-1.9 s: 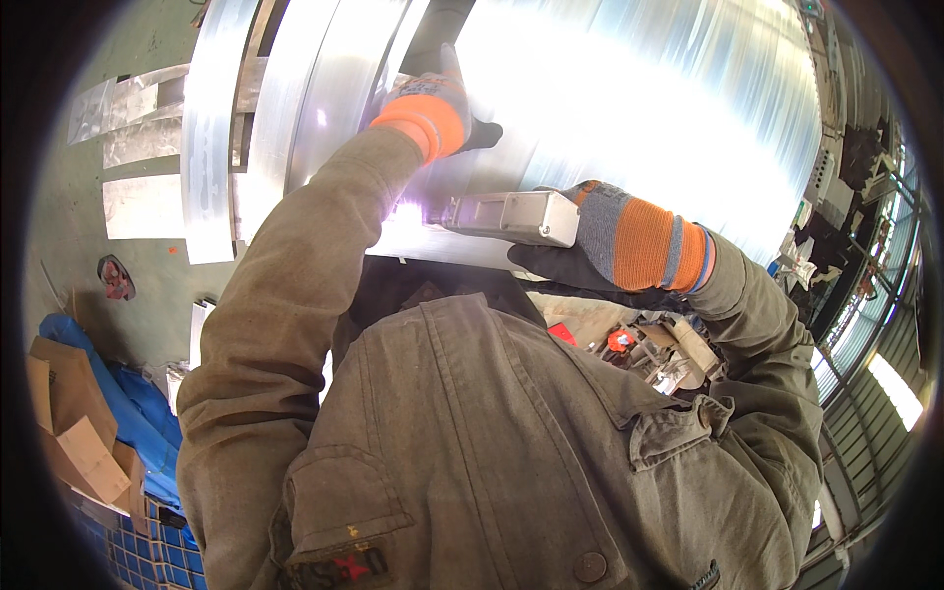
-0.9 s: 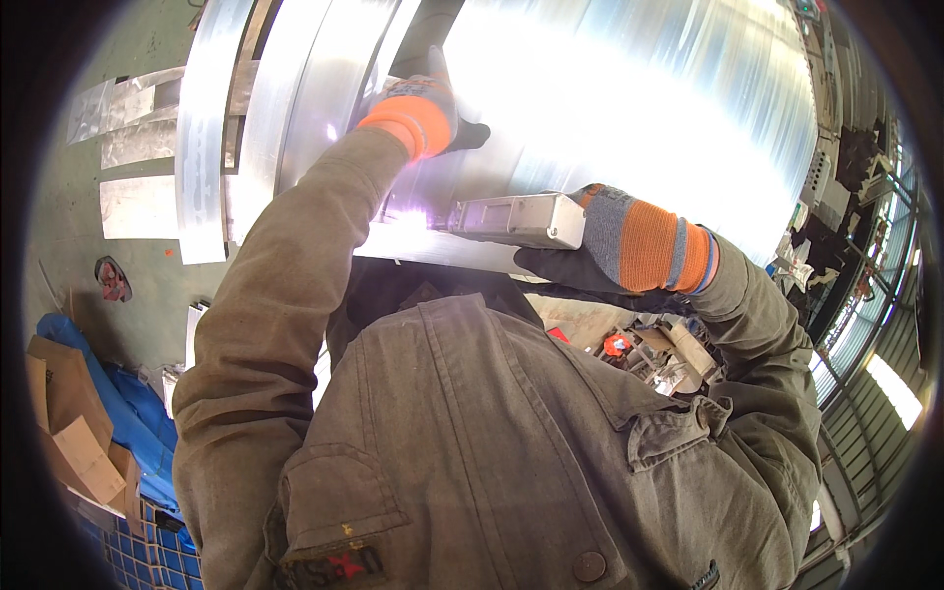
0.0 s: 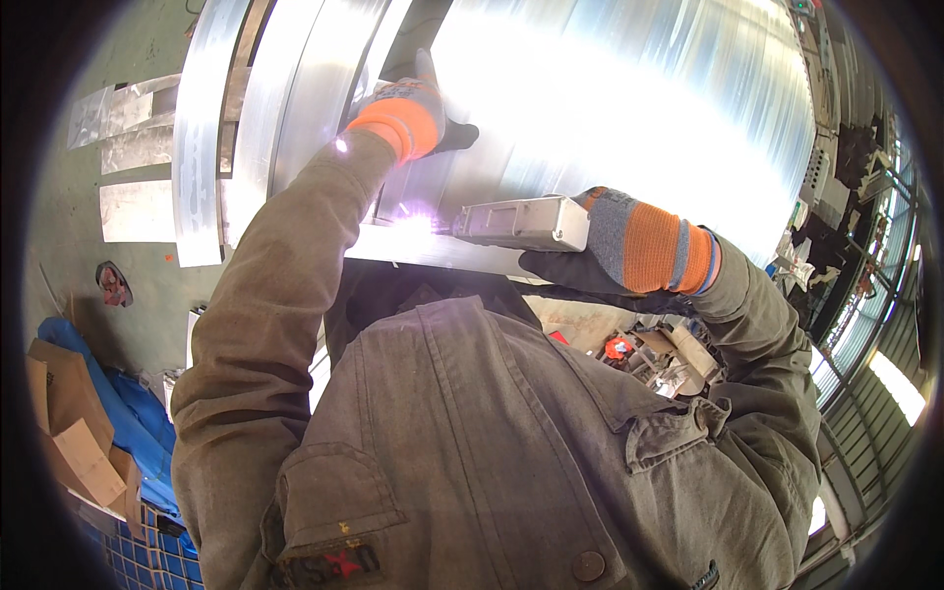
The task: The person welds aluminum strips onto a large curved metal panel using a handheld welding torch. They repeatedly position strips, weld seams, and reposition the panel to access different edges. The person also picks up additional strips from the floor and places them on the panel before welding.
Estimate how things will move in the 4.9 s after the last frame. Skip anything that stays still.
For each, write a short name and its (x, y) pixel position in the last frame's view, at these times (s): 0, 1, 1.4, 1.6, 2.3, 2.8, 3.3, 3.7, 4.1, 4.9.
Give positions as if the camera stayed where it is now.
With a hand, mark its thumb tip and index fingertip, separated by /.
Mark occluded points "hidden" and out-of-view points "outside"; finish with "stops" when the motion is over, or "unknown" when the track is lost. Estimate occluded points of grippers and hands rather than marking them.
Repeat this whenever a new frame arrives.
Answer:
handheld laser welding torch with black cable: (521, 223) (620, 203) (629, 208) (621, 208) (644, 197) (642, 195) (647, 195) (647, 199) (648, 211) (643, 233)
long aluminum strip: (199, 121) (224, 17) outside hidden outside outside outside outside outside outside
left hand: (466, 134)/(414, 56) (241, 79)/(173, 77) (226, 99)/(178, 99) (254, 101)/(195, 104) (419, 69)/(339, 44) (441, 56)/(358, 32) (443, 48)/(367, 18) (455, 42)/outside (379, 104)/(433, 77) (395, 78)/(398, 81)
right hand: (530, 263)/(525, 236) (613, 241)/(601, 207) (628, 252)/(611, 201) (614, 251)/(605, 212) (635, 233)/(627, 198) (635, 230)/(626, 199) (637, 226)/(629, 193) (641, 227)/(626, 205) (634, 235)/(626, 213) (630, 257)/(626, 229)

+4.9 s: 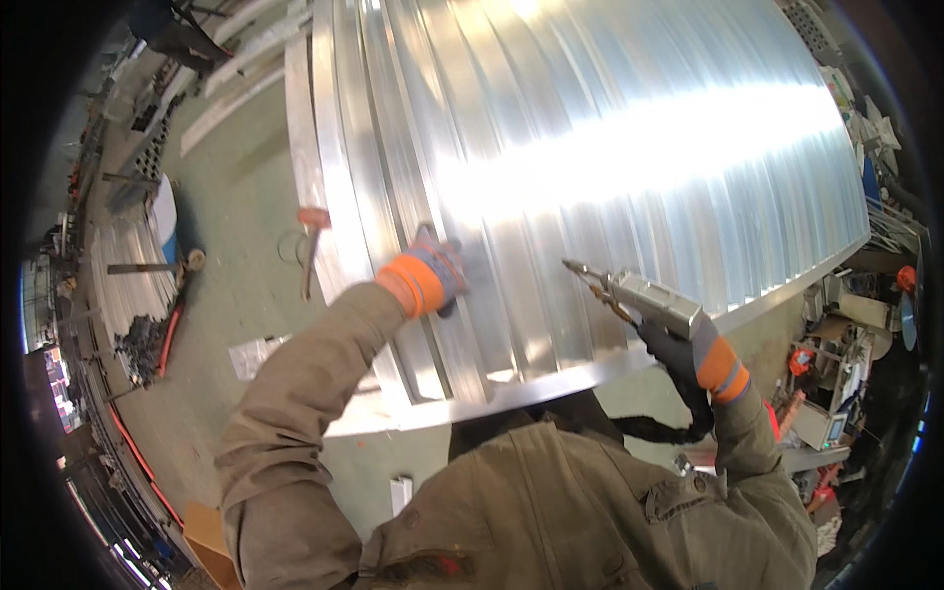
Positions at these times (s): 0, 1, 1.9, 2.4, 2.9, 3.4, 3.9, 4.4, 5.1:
handheld laser welding torch with black cable: (652, 302) (656, 296) (664, 304) (655, 304) (648, 303) (641, 299) (636, 299) (603, 323) (498, 327)
long aluminum strip: (417, 192) (398, 164) (429, 215) (417, 222) (429, 236) (437, 246) (439, 254) (442, 263) (468, 321)
left hand: (444, 297)/(448, 295) (443, 307)/(446, 289) (448, 302)/(455, 275) (428, 291)/(440, 280) (442, 290)/(447, 276) (448, 295)/(450, 276) (452, 299)/(454, 276) (457, 297)/(458, 274) (459, 292)/(471, 249)
right hand: (645, 331)/(641, 307) (648, 324)/(645, 300) (650, 331)/(648, 318) (642, 334)/(640, 322) (634, 331)/(632, 320) (629, 328)/(627, 321) (625, 331)/(626, 321) (602, 365)/(601, 336) (513, 364)/(497, 344)

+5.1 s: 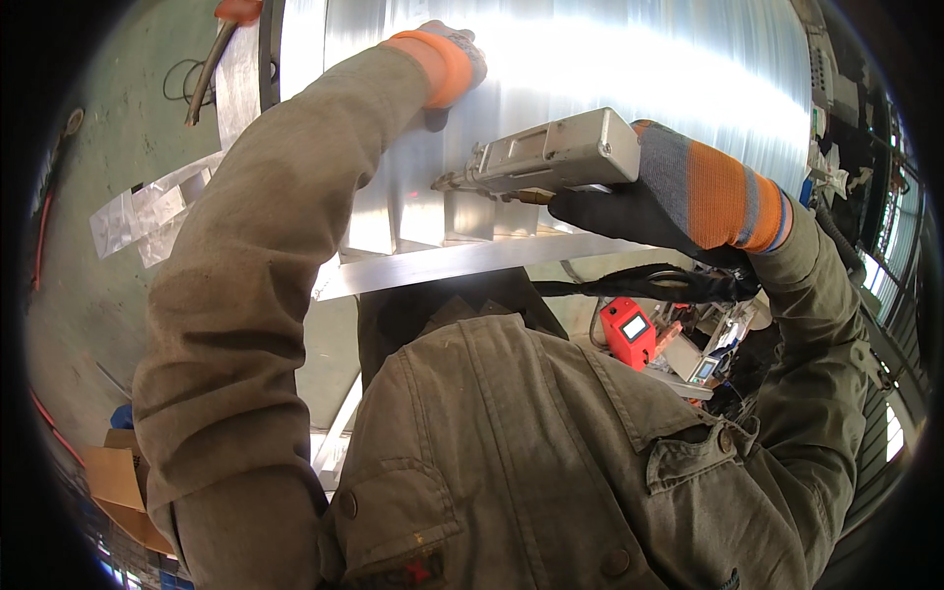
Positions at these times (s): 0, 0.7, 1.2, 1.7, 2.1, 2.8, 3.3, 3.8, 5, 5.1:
handheld laser welding torch with black cable: (553, 155) (469, 205) (459, 207) (459, 208) (462, 208) (469, 204) (484, 204) (493, 204) (563, 188) (571, 186)
long aluminum strip: (420, 155) (396, 164) (391, 166) (389, 167) (388, 167) (389, 165) (392, 165) (402, 164) (437, 154) (437, 154)
left hand: (422, 115)/(449, 70) (428, 122)/(447, 78) (426, 119)/(450, 71) (425, 126)/(450, 73) (424, 128)/(451, 77) (422, 117)/(453, 66) (414, 121)/(451, 65) (415, 117)/(448, 62) (417, 114)/(435, 90) (414, 111)/(436, 88)
right hand: (567, 210)/(539, 178) (487, 245)/(503, 226) (480, 242)/(491, 225) (482, 245)/(488, 226) (488, 243)/(492, 224) (487, 245)/(484, 222) (505, 240)/(500, 219) (514, 246)/(495, 224) (583, 233)/(566, 207) (592, 231)/(573, 205)

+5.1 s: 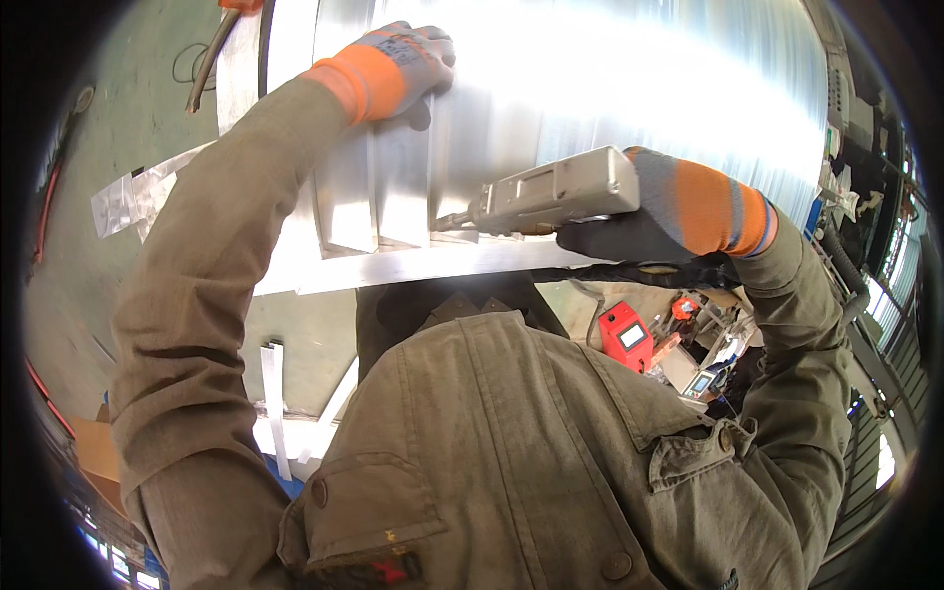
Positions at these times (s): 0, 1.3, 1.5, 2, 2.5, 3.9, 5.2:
handheld laser welding torch with black cable: (555, 192) (584, 242) (582, 243) (578, 251) (438, 392) (289, 372) (288, 369)
left hand: (405, 107)/(429, 84) (366, 290)/(329, 264) (359, 280)/(320, 254) (276, 256)/(257, 236) (309, 17)/(280, 3) outside outside
right hand: (573, 242)/(556, 212) (591, 287)/(569, 250) (589, 284)/(569, 250) (567, 292)/(557, 265) (405, 418)/(413, 390) (261, 372)/(270, 357) (251, 366)/(264, 356)

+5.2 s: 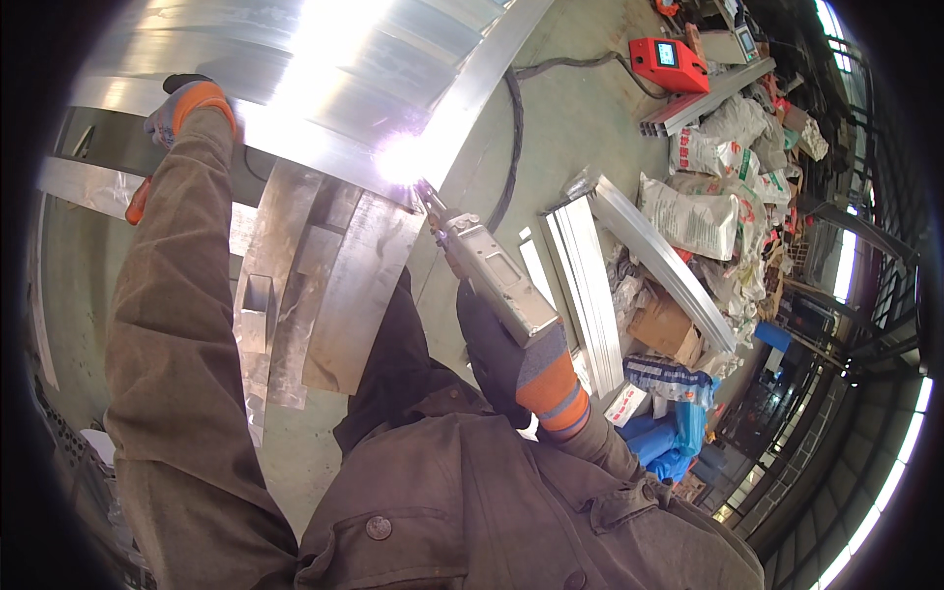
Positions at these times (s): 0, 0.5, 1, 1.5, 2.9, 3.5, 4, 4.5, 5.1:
handheld laser welding torch with black cable: (497, 279) (498, 286) (498, 291) (497, 297) (503, 315) (524, 324) (588, 263) (756, 125) hidden
left hand: (180, 87)/(162, 129) (180, 80)/(166, 125) (180, 92)/(159, 132) (182, 86)/(158, 127) (182, 92)/(165, 123) (172, 90)/(153, 141) (175, 96)/(161, 138) (233, 102)/(241, 88) (644, 118)/(626, 113)
right hand: (466, 319)/(466, 297) (468, 327)/(466, 305) (471, 333)/(466, 317) (471, 347)/(463, 326) (478, 354)/(474, 331) (507, 356)/(518, 325) (555, 297)/(573, 252) (750, 154)/(720, 112) (781, 11)/outside

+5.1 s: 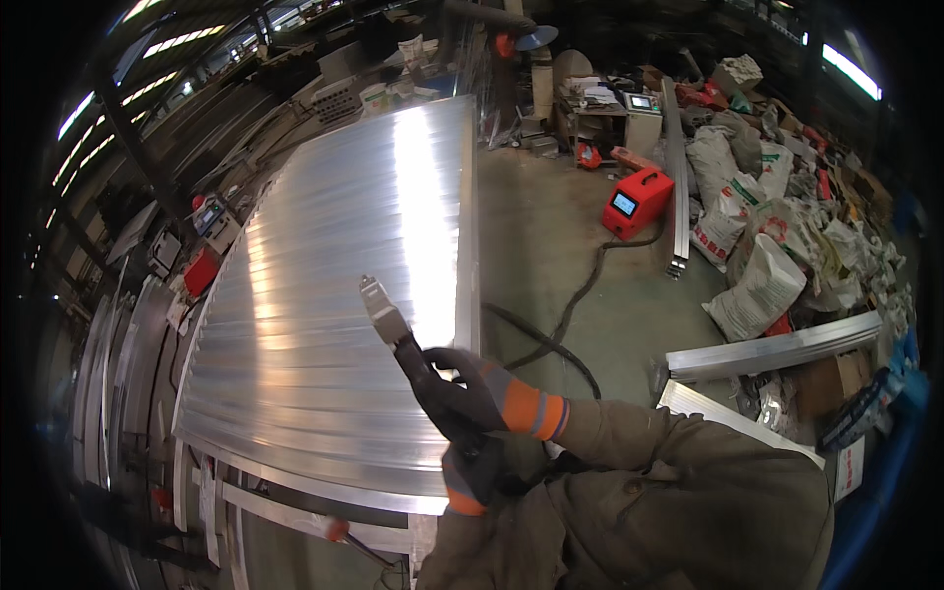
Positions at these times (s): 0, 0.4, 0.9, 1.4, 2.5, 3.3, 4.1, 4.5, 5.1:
handheld laser welding torch with black cable: (386, 316) (400, 258) (400, 65) (303, 35) (199, 305) (234, 361) (221, 356) stops
left hand: (490, 440)/(485, 442) (473, 406)/(471, 394) (357, 473)/(343, 484) (365, 461)/(347, 474) (371, 491)/(369, 519) (384, 465)/(356, 509) (379, 469)/(349, 505) (369, 472)/(338, 504) (372, 468)/(355, 499)
right hand: (425, 383)/(425, 365) (448, 375)/(441, 388) (425, 140)/(418, 163) (309, 96)/(319, 114) (213, 330)/(224, 326) (253, 378)/(263, 372) (295, 363)/(289, 354) (505, 268)/(513, 260) (642, 440)/(657, 444)

